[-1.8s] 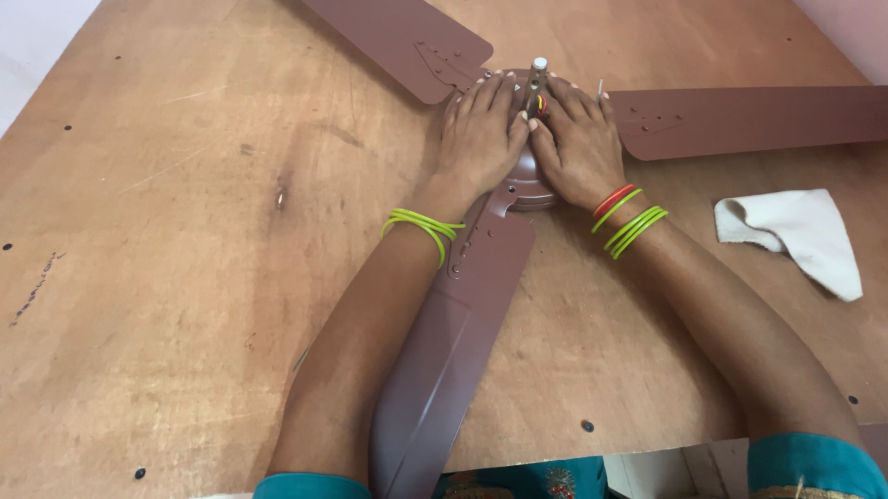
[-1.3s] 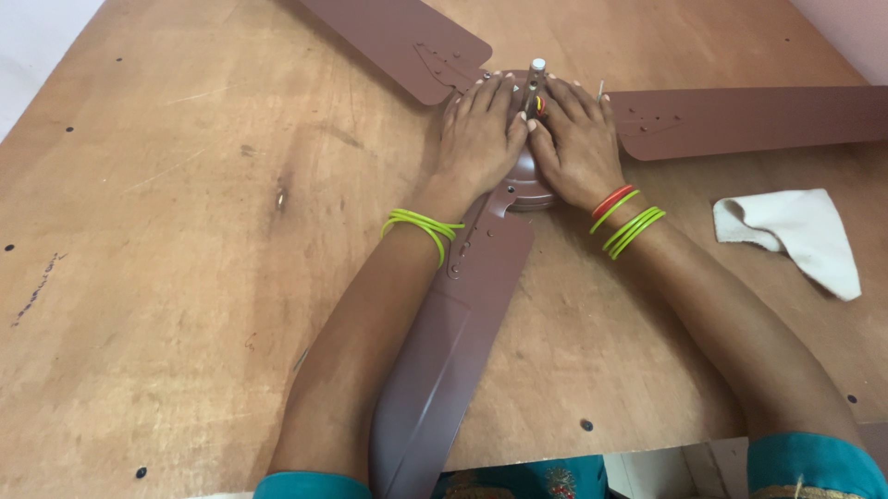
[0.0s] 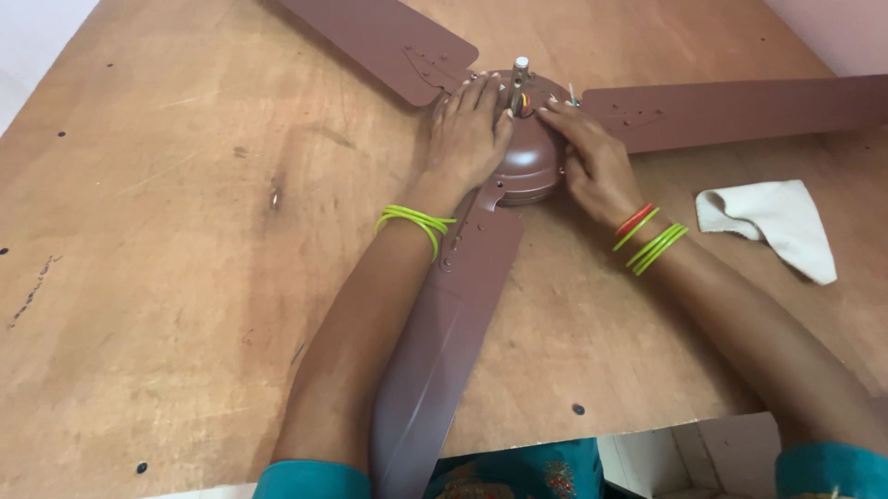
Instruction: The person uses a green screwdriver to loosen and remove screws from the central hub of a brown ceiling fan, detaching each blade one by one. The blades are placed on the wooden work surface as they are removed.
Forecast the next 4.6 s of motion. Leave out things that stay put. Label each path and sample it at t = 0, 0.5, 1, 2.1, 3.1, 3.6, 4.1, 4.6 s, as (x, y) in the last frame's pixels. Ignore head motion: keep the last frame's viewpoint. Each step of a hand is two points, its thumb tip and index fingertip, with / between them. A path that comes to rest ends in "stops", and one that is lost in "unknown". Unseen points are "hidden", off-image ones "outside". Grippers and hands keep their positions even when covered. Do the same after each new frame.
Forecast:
brown three-blade ceiling fan: (513, 134) (513, 134) (513, 134) (504, 147) (501, 148) (488, 167) (473, 188) (463, 181)
green screwdriver: (573, 97) (573, 116) (565, 125) (628, 115) (666, 164) (647, 187) (654, 145) (591, 107)
left hand: (504, 117)/(490, 76) (504, 120)/(490, 78) (526, 132)/(501, 77) (520, 214)/(483, 124) (498, 206)/(436, 138) (468, 233)/(412, 154) (452, 255)/(392, 166) (485, 167)/(440, 119)
right hand: (578, 154)/(546, 110) (580, 137)/(574, 100) (578, 136)/(584, 123) (666, 91)/(660, 102) (618, 167)/(606, 151) (574, 209)/(574, 185) (655, 122)/(646, 116) (629, 33)/(598, 48)

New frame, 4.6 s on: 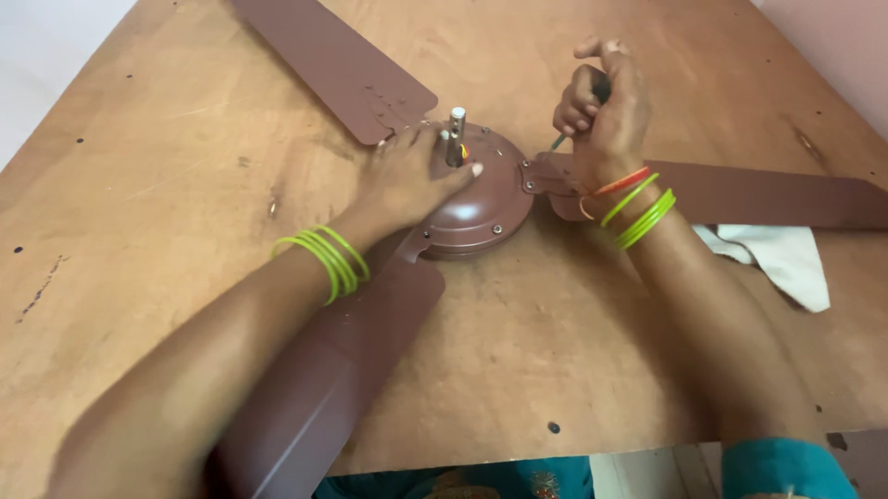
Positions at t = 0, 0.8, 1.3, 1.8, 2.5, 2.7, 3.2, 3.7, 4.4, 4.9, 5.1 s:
green screwdriver: (580, 114) (555, 111) (553, 104) stops
left hand: (476, 172)/(434, 124) (497, 160)/(479, 110) (548, 109)/(546, 89) (550, 110)/(548, 96) (556, 112)/(553, 104) (552, 112)/(559, 99) (560, 113)/(557, 104) (556, 110)/(558, 104) (561, 115)/(559, 103) stops
right hand: (617, 41)/(588, 55) (572, 59)/(548, 63) (556, 48)/(538, 79) (548, 84)/(563, 73) (565, 88)/(559, 79) (563, 90)/(556, 81) (561, 79)/(563, 73) (564, 86)/(548, 86) (588, 92)/(566, 84) (567, 74)/(584, 73) (570, 73)/(575, 67)

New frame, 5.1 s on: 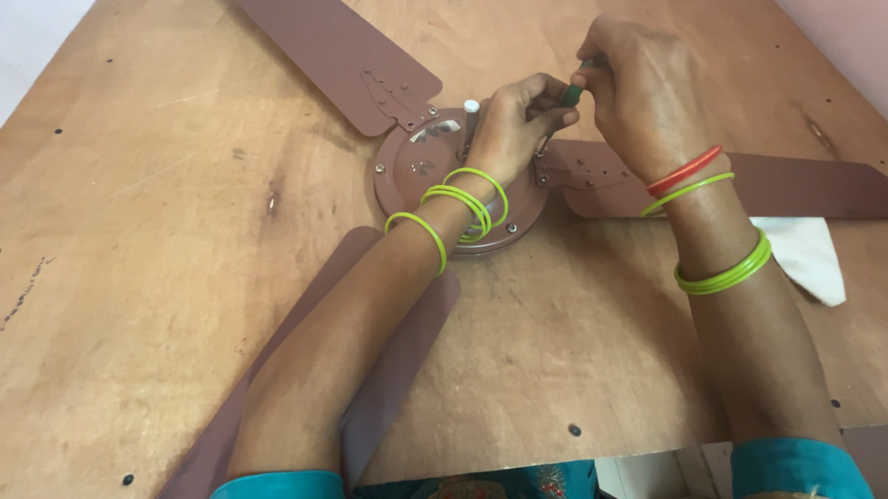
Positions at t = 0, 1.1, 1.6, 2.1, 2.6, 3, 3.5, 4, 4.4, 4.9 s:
right hand: (589, 69)/(595, 63) (591, 63)/(593, 44) (617, 55)/(585, 62) (614, 69)/(590, 66) (600, 63)/(592, 63) (590, 68)/(597, 50) (589, 65)/(593, 45) (590, 70)/(586, 47) (617, 64)/(592, 64) (603, 71)/(591, 63)

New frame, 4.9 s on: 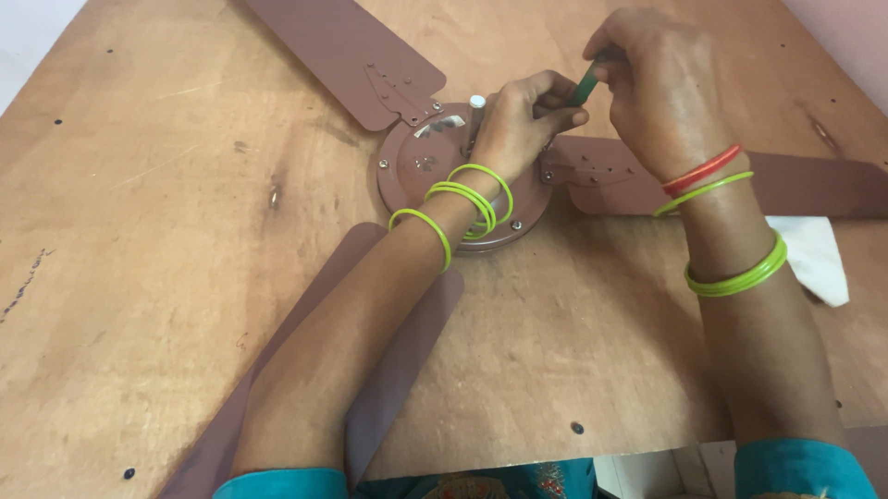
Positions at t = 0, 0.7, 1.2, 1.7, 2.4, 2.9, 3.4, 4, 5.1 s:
right hand: (610, 67)/(599, 58) (628, 68)/(600, 56) (612, 59)/(602, 51) (606, 58)/(607, 52) (616, 61)/(602, 51) (596, 55)/(604, 45) (620, 60)/(596, 51) (623, 55)/(595, 49) (601, 56)/(611, 48)

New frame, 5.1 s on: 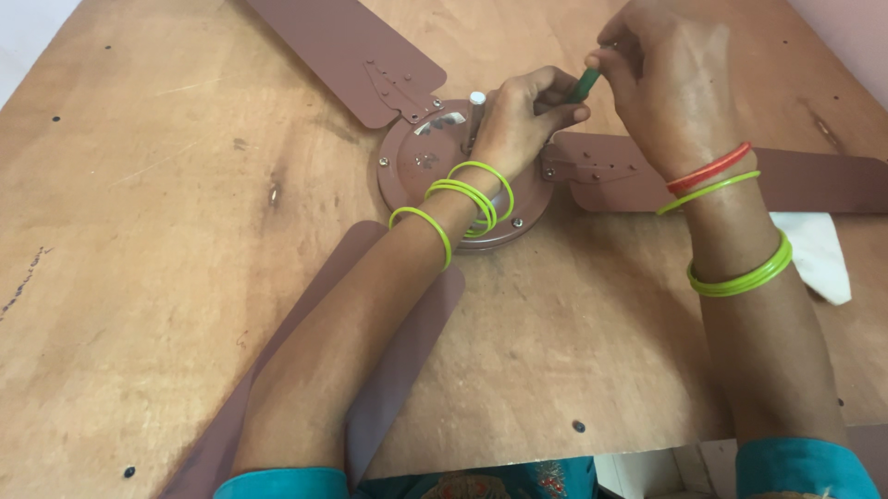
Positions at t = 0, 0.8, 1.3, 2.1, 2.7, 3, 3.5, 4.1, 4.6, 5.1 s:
green screwdriver: (580, 91) (581, 92) (580, 92) (582, 92) (571, 77) (547, 68) (548, 65) (547, 70) (551, 73) (563, 85)
left hand: (588, 110)/(578, 94) (585, 112)/(575, 96) (587, 110)/(576, 96) (588, 111)/(576, 99) (569, 97)/(571, 88) (557, 69)/(547, 73) (557, 69)/(543, 79) (558, 71)/(545, 80) (559, 81)/(545, 79) (569, 95)/(557, 92)
right hand: (601, 53)/(611, 45) (610, 58)/(606, 49) (607, 49)/(609, 39) (612, 59)/(607, 48) (635, 46)/(613, 23) (602, 88)/(593, 87) (553, 139)/(565, 137) (563, 131)/(567, 121) (556, 125)/(565, 126) (544, 114)/(556, 107)

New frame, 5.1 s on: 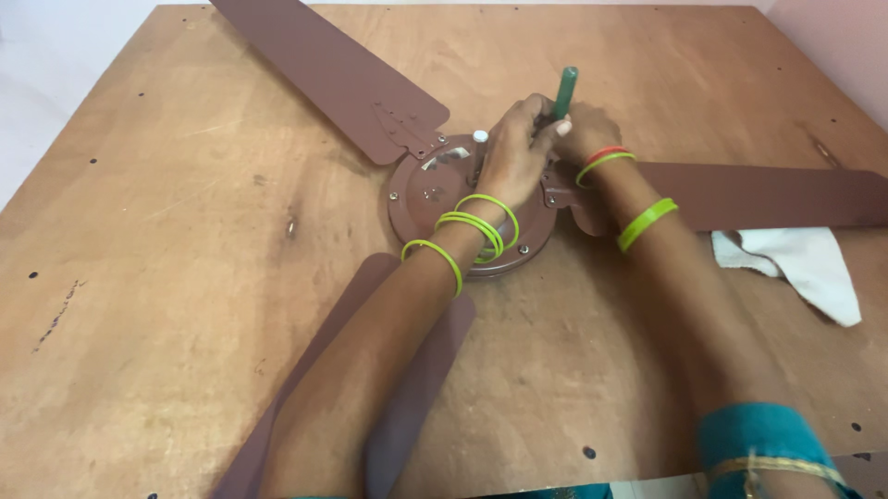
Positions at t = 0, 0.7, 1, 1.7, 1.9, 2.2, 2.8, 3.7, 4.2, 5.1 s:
green screwdriver: (559, 114) (590, 143) stops
left hand: (566, 123)/(554, 121) (587, 168)/(564, 152) (590, 163)/(568, 147) (595, 165)/(568, 150) (594, 166)/(568, 153) (597, 161)/(571, 150) (589, 155)/(588, 131) (595, 158)/(580, 129) (593, 164)/(577, 136) (594, 161)/(591, 135)
right hand: (544, 139)/(555, 131) (586, 142)/(583, 134) (589, 139)/(590, 132) (593, 145)/(591, 134) (591, 145)/(589, 135) (591, 144)/(587, 128) (592, 142)/(598, 87) (596, 135)/(594, 102) (595, 141)/(594, 119) (606, 139)/(599, 122)

